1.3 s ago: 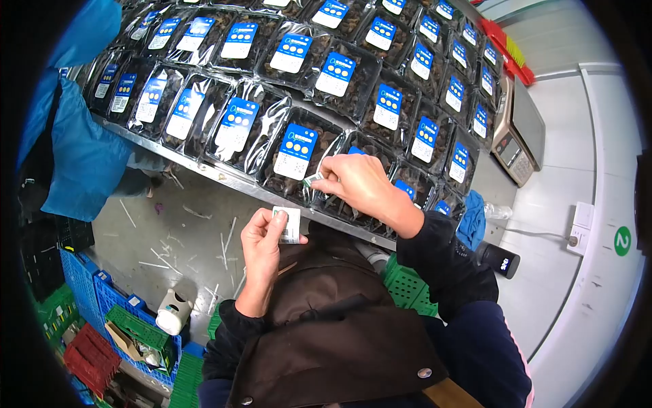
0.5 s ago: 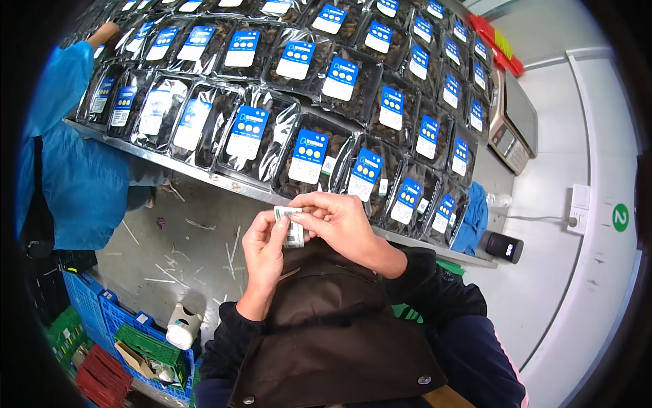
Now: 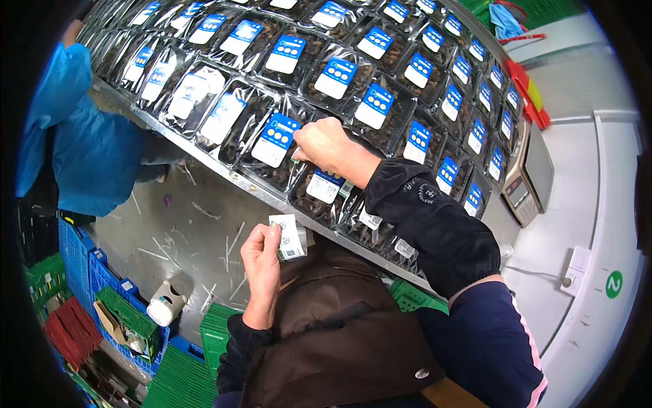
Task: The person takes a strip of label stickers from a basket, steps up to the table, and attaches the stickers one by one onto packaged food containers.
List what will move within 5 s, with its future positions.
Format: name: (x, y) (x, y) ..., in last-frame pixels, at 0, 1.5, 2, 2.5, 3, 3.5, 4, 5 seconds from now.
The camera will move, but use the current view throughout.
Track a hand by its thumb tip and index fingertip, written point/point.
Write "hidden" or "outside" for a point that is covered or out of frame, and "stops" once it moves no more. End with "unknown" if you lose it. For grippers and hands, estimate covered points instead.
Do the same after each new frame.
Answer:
strip of label stickers: (288, 237) (236, 219) (228, 225) (217, 213) (243, 186) (248, 201) (268, 164) (286, 188)
small QR sticker: hidden (230, 208) (199, 102) (206, 99) stops
small QR sticker: hidden hidden hidden hidden (229, 83) (256, 43) (261, 36) (261, 36)
small QR sticker: hidden hidden hidden hidden hidden hidden (265, 149) (304, 58)
left hand: (275, 225)/(279, 242) (224, 212)/(237, 220) (218, 222)/(226, 232) (205, 211)/(214, 220) (229, 176)/(238, 192) (236, 196)/(244, 205) (271, 166)/(257, 148) (282, 179)/(288, 189)
right hand: (296, 160)/(309, 146) (228, 212)/(226, 205) (197, 103)/(210, 92) (203, 184)/(208, 176) (239, 87)/(244, 88) (258, 38)/(262, 17) (279, 150)/(274, 145) (300, 62)/(304, 43)

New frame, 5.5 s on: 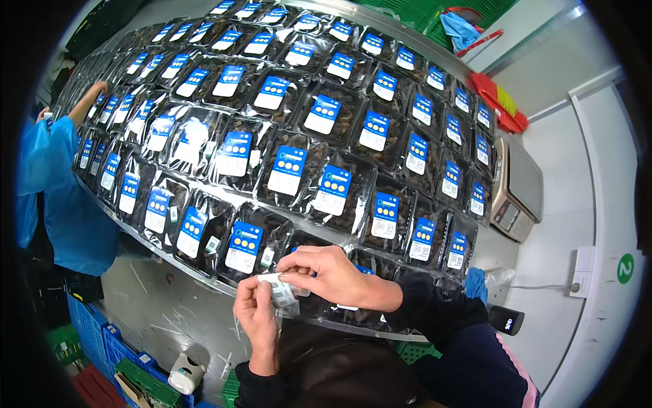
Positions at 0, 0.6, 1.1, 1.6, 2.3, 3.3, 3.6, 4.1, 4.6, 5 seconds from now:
strip of label stickers: (280, 293) (302, 296) (322, 308) (312, 308) (344, 307) (390, 307) (388, 308) (423, 308) (418, 312) (423, 316)
small QR sticker: (271, 277) (293, 276) (304, 174) (312, 176) (312, 176) hidden hidden hidden hidden hidden
small QR sticker: hidden hidden hidden (312, 296) (352, 195) hidden hidden (362, 199) stops
small QR sticker: hidden hidden hidden hidden hidden hidden hidden (429, 291) (439, 241) (442, 242)
left hand: (255, 281)/(261, 280) (281, 286)/(291, 288) (312, 302)/(316, 312) (300, 300)/(303, 306) (335, 296)/(333, 308) (387, 291)/(385, 305) (383, 295)/(382, 307) (423, 291)/(416, 298) (418, 300)/(412, 309) (424, 299)/(417, 311)
right hand: (286, 279)/(283, 271) (301, 282)/(297, 277) (305, 176)/(309, 163) (321, 304)/(313, 291) (354, 203)/(358, 188) (405, 229)/(411, 220) (410, 225)/(420, 208) (437, 294)/(436, 289) (438, 245)/(442, 234) (437, 301)/(434, 286)

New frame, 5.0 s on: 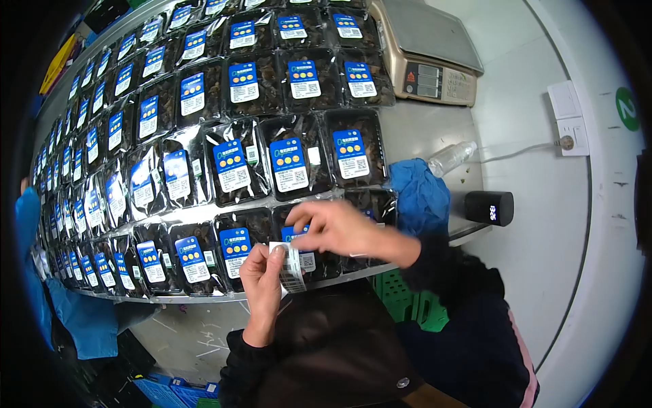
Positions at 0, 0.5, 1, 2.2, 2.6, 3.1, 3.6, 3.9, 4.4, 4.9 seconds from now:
strip of label stickers: (289, 267) (306, 256) (301, 253) (300, 258) (304, 253) (307, 240) (293, 238) (294, 239) (291, 236) (269, 248)
small QR sticker: hidden (328, 182) (368, 149) (367, 149) (371, 150) (371, 150) (371, 150) (371, 150) (371, 150) hidden
small QR sticker: hidden hidden hidden hidden (290, 229) (388, 78) (379, 80) stops
small QR sticker: hidden hidden hidden hidden hidden hidden hidden (280, 210) (334, 71) (326, 79)
left hand: (277, 248)/(279, 264) (303, 237)/(297, 256) (295, 235)/(293, 251) (291, 238)/(290, 253) (291, 233)/(289, 225) (286, 211)/(286, 227) (272, 209)/(271, 230) (272, 204)/(276, 209) (273, 216)/(268, 215) (247, 235)/(257, 219)
right hand: (296, 245)/(292, 224) (347, 187)/(346, 183) (372, 145)/(374, 132) (371, 147)/(378, 132) (307, 232)/(301, 220) (392, 72)/(393, 68) (338, 139)/(337, 121) (293, 212)/(287, 201) (339, 74)/(343, 65) (303, 124)/(303, 107)

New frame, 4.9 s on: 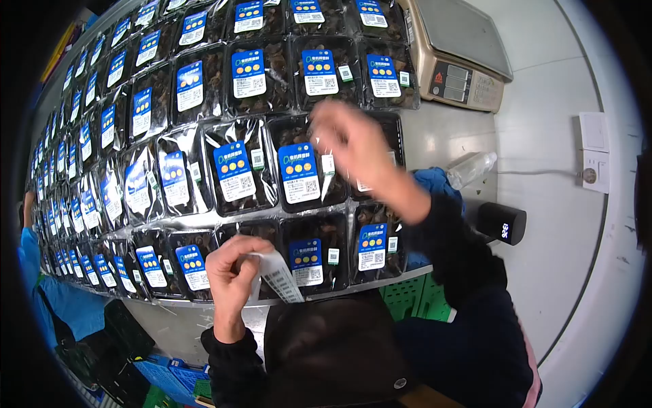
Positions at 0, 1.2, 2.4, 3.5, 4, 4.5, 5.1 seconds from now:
strip of label stickers: (278, 276) (262, 269) (226, 270) (168, 279) (138, 272) (119, 270) (102, 257)
small QR sticker: hidden (282, 80) (302, 78) stops
small QR sticker: hidden hidden (243, 83) (266, 82) stops
small QR sticker: hidden hidden hidden (166, 99) (118, 121) stops
left hand: (254, 261)/(265, 245) (238, 246)/(235, 241) (206, 248)/(199, 247) (150, 258)/(147, 260) (125, 245)/(115, 242) (108, 251)/(106, 253) (100, 235)/(92, 231)
right hand: (319, 135)/(319, 114) (275, 74)/(277, 63) (212, 82)/(207, 60) (160, 105)/(155, 88) (126, 250)/(124, 235) (100, 129)/(103, 120) (93, 237)/(95, 226)

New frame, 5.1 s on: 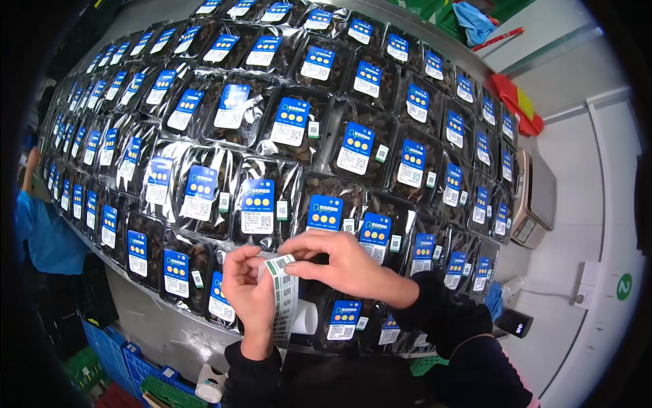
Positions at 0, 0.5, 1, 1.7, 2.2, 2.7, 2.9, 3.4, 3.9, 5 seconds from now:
strip of label stickers: (284, 298) (273, 298) (265, 287) (265, 239) (270, 217) (292, 227) (282, 226) (310, 229) (327, 234) (377, 239)
small QR sticker: (279, 264) (248, 112) (255, 115) (255, 115) (255, 115) (255, 115) (255, 115) (255, 115) (255, 115) hidden
small QR sticker: hidden hidden hidden (275, 65) (297, 40) (287, 58) (288, 54) (288, 54) (288, 54) hidden
small QR sticker: hidden hidden hidden hidden hidden hidden hidden (291, 175) (320, 88) (313, 81)
left hand: (272, 262)/(256, 250) (259, 265)/(253, 271) (250, 248)/(230, 235) (257, 194)/(246, 190) (262, 184)/(250, 183) (282, 192)/(273, 190) (268, 190)/(259, 184) (297, 188)/(291, 186) (317, 198)/(312, 197) (364, 204)/(361, 203)
right hand: (292, 271)/(285, 254) (254, 115)/(256, 105) (260, 237)/(253, 221) (287, 65)/(289, 63) (295, 52)/(304, 41) (287, 56)/(296, 52) (288, 62)/(298, 52) (341, 144)/(342, 133) (339, 70)/(343, 57) (391, 93)/(390, 80)

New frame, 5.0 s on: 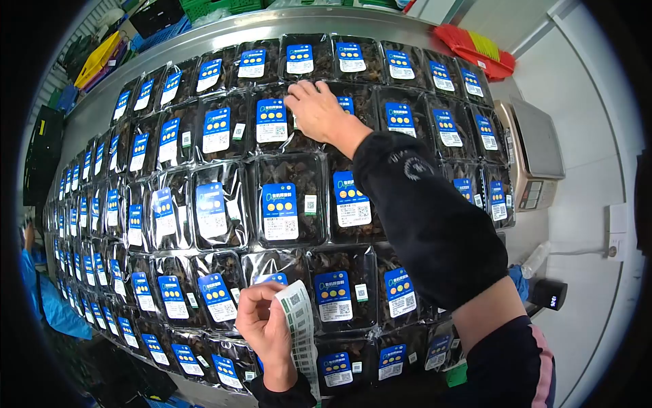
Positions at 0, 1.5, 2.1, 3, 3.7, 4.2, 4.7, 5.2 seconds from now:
strip of label stickers: (302, 328) (422, 299) (441, 281) (462, 270) (484, 262) (472, 259) (479, 254) (475, 268)
small QR sticker: (295, 121) (368, 116) stops
small QR sticker: hidden (417, 264) (435, 125) (428, 127) stops
small QR sticker: hidden hidden hidden (499, 153) (469, 133) stops
small QR sticker: hidden hidden hidden hidden (480, 232) (495, 214) (498, 165) (497, 138)
left hand: (279, 295)/(273, 298) (404, 262)/(397, 257) (427, 245)/(424, 249) (451, 234)/(448, 231) (471, 229)/(468, 216) (463, 227)/(458, 225) (473, 222)/(466, 224) (469, 238)/(463, 240)
right hand: (301, 122)/(294, 108) (432, 265)/(418, 250) (435, 124)/(434, 115) (504, 157)/(502, 148) (488, 225)/(477, 214) (499, 216)/(499, 206) (504, 136)/(503, 129) (502, 137)/(499, 129)

